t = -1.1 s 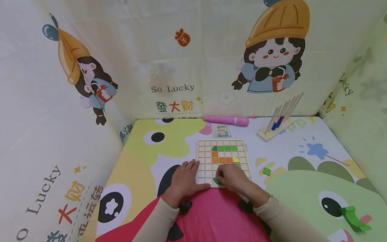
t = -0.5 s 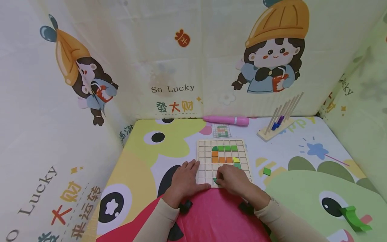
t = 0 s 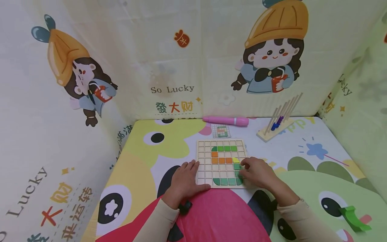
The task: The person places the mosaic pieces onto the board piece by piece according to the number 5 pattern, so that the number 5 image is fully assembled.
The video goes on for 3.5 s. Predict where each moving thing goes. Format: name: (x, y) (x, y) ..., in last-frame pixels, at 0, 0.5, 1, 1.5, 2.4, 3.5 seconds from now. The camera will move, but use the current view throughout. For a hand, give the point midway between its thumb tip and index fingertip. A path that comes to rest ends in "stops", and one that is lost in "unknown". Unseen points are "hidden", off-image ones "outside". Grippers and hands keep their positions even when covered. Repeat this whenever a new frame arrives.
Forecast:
light green square mosaic tile: (266, 171) (266, 170) (266, 170) (266, 171) (223, 173) (215, 174)
right hand: (241, 172) (264, 172) (268, 174) (268, 174) (225, 173) (217, 176)

